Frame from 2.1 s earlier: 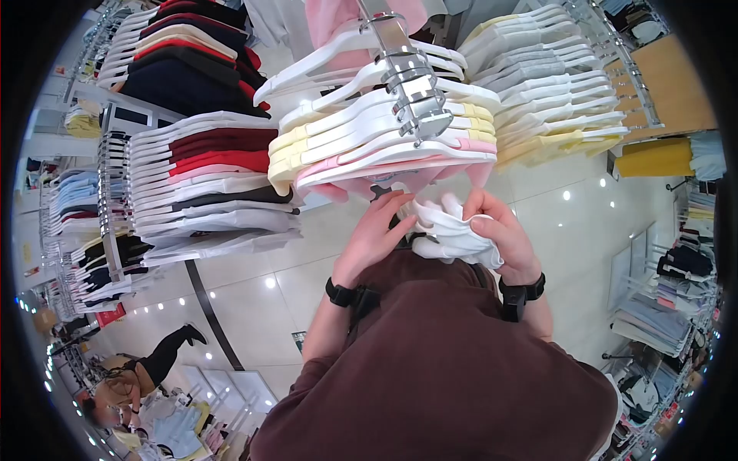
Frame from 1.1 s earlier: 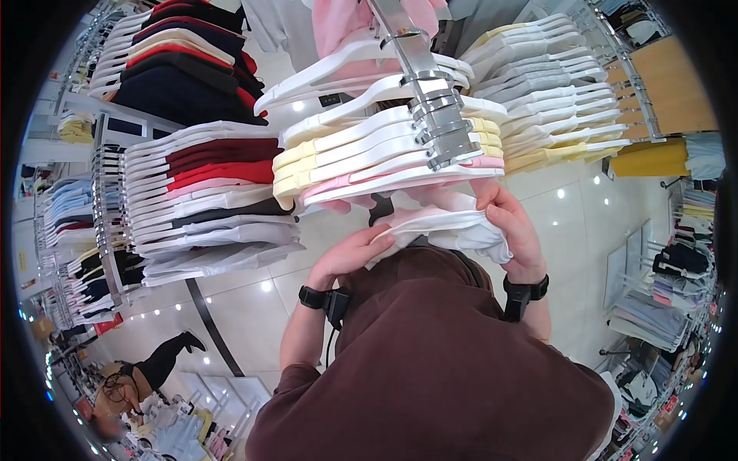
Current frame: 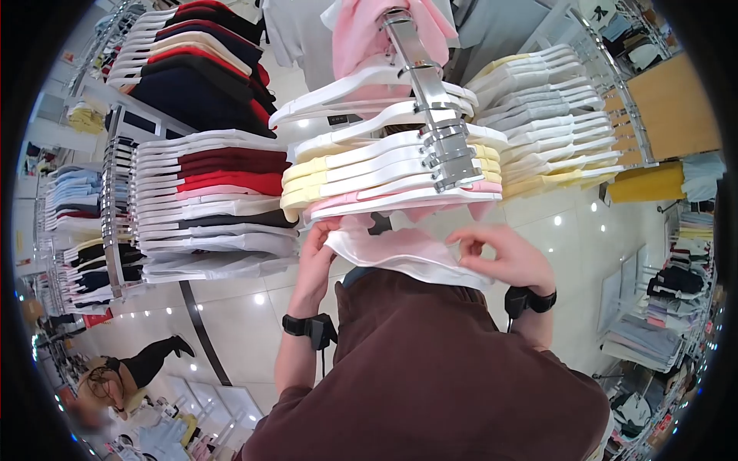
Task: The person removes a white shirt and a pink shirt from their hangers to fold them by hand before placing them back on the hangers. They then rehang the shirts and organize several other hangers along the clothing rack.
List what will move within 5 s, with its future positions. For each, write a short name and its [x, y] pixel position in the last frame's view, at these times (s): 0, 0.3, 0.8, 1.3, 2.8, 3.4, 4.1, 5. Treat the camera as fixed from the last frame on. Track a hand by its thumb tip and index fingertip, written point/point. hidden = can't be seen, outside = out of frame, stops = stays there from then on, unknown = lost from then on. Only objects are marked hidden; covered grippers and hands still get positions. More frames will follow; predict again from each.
white T-shirt with black lettering: [406, 256] [371, 247] [344, 247] [370, 246] [471, 291] [455, 301] [474, 270] [481, 280]
white hanger: [386, 78] [386, 78] [383, 75] [404, 77] [597, 274] [527, 281] [511, 290] [510, 289]
left hand: [338, 236]/[339, 227] [370, 247]/[373, 249] [358, 249]/[361, 250] [369, 249]/[370, 251] [463, 287]/[467, 265] [415, 308]/[394, 260] [438, 269]/[432, 261] [444, 282]/[440, 266]
right hand: [463, 261]/[454, 245] [492, 130]/[481, 117] [408, 88]/[404, 72] [433, 84]/[423, 66] [628, 269]/[604, 258] [539, 278]/[530, 282] [516, 292]/[511, 285] [519, 291]/[515, 279]

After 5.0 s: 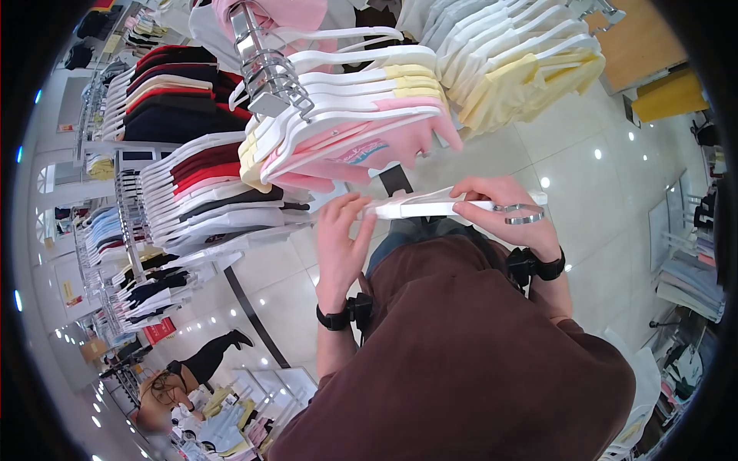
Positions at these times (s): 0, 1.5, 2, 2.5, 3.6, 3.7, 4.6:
white T-shirt with black lettering: [409, 203] [417, 220] [404, 234] [408, 238] [409, 239] [412, 236] [503, 181]
white hanger: [450, 209] [422, 243] [420, 247] [433, 232] [422, 218] [425, 218] [522, 156]
left hand: [370, 213]/[364, 196] [312, 244]/[315, 256] [316, 246]/[318, 258] [335, 257]/[337, 260] [327, 254]/[340, 249] [330, 251]/[342, 247] [284, 190]/[276, 169]
right hand: [460, 208]/[458, 196] [518, 222]/[518, 223] [514, 234]/[520, 232] [520, 227]/[524, 232] [493, 218]/[503, 213] [496, 207]/[505, 204] [560, 218]/[562, 222]

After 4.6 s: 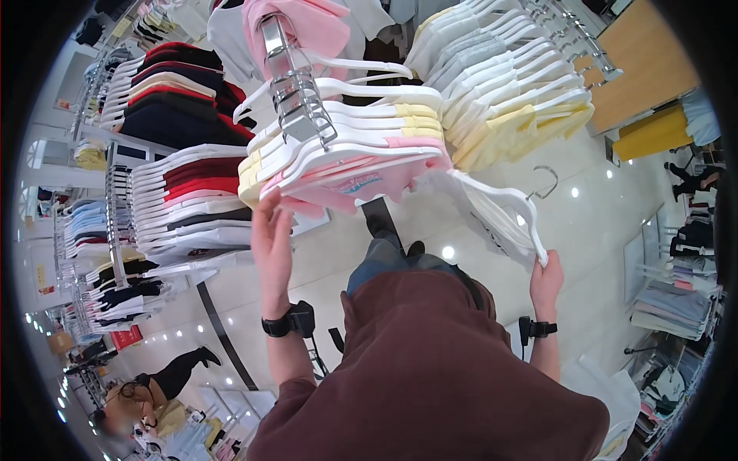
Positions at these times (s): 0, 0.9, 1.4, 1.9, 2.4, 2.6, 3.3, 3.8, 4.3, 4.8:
white T-shirt with black lettering: [490, 221] [459, 158] [444, 136] [373, 109] [309, 109] [309, 123] [289, 115] [280, 103] [257, 118] [257, 118]
white hanger: [510, 198] [491, 125] [463, 139] [415, 118] [353, 92] [359, 102] [345, 97] [330, 87] [319, 84] [319, 84]
bunch of yellow and pink shirts on hangers: [346, 156] [338, 149] [336, 169] [332, 171] [333, 166] stops
left hand: [289, 214]/[282, 192] [297, 103]/[306, 94] [299, 105]/[310, 110] [297, 102]/[312, 106] [259, 136]/[267, 125] [237, 142]/[239, 133] [250, 131]/[255, 130] [249, 139]/[259, 138] [223, 148]/[225, 138] [230, 150]/[233, 139]
right hand: [541, 256]/[543, 260] [505, 182]/[509, 185] [513, 165]/[513, 155] [456, 110]/[451, 97] [404, 80]/[400, 67] [405, 87]/[401, 74] [391, 87]/[387, 79] [375, 57]/[376, 47] outside outside

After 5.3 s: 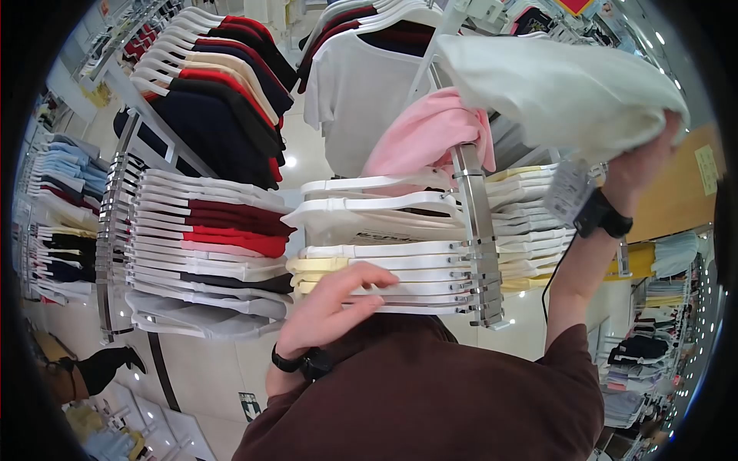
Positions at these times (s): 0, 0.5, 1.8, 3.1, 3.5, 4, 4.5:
white T-shirt: [565, 95] [593, 305] [454, 383] [455, 380] [473, 375] [480, 370] [471, 361]
left hand: [378, 301]/[390, 282] [437, 373]/[464, 348] [466, 402]/[475, 383] [468, 395]/[464, 388] [462, 399]/[461, 388] [434, 390]/[432, 384] [418, 390]/[410, 381]
right hand: [667, 98]/[665, 94] [700, 255]/[692, 259] [482, 407]/[483, 383] [472, 398]/[468, 389] [512, 371]/[507, 369] [525, 369]/[515, 364] [531, 349]/[519, 341]

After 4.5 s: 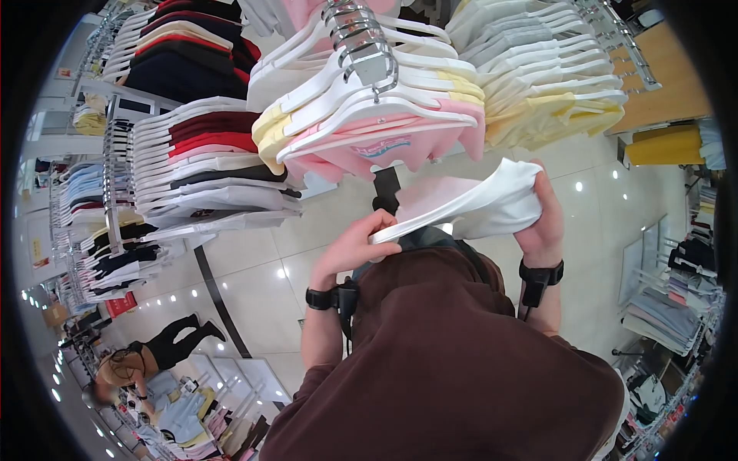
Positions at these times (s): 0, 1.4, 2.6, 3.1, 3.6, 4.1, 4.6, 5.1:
white T-shirt: [473, 207] [336, 174] [300, 186] [318, 188] [312, 180] [326, 177] [325, 163] [300, 166]
white hanger: [392, 22] [392, 22] [370, 26] outside outside [616, 130] [589, 149] [559, 141]
left hand: [400, 245]/[393, 236] [293, 182]/[298, 177] [304, 180]/[308, 176] [324, 183]/[331, 179] [316, 175]/[324, 167] [329, 174]/[337, 168] [324, 147]/[327, 154] [301, 158]/[306, 150]
right hand: [540, 173]/[521, 163] [412, 177]/[407, 182] [351, 10]/[352, 9] outside outside [609, 102]/[597, 86] [599, 99]/[562, 98] [554, 93]/[499, 94]

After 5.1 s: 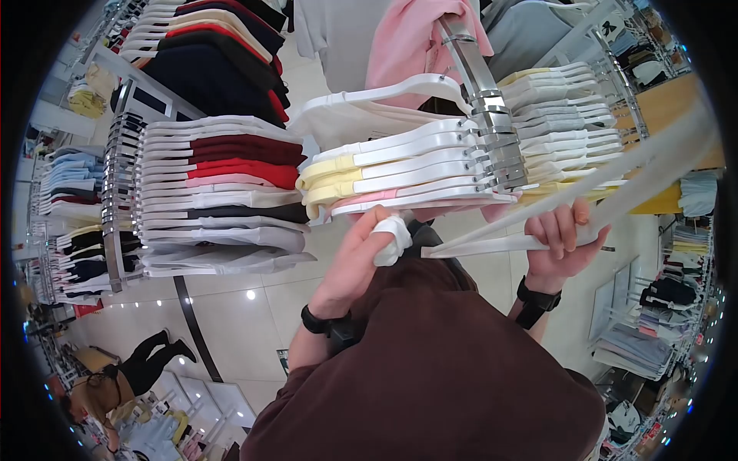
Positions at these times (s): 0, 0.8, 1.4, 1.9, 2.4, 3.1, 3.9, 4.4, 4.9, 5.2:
white T-shirt: [391, 239] [394, 252] [491, 291] [513, 324] [518, 319] [499, 340] [488, 308] [496, 302] [496, 301] [505, 297]
white hanger: [582, 228] [595, 275] [636, 333] [602, 334] [641, 366] [591, 337] [546, 309] [545, 317] stops
left hand: [392, 230]/[399, 223] [376, 234]/[389, 209] [486, 281]/[486, 263] [492, 341]/[490, 290] [520, 329]/[509, 285] [454, 396]/[473, 308] [446, 294]/[445, 288] [466, 289]/[453, 287] [465, 294]/[458, 290] [472, 293]/[466, 291]
right hand: [613, 224]/[586, 224] [617, 248]/[581, 240] [639, 313]/[623, 297] [594, 324]/[576, 303] [642, 338]/[631, 328] [590, 319]/[563, 314] [547, 300]/[543, 297] [536, 309]/[533, 301] stops

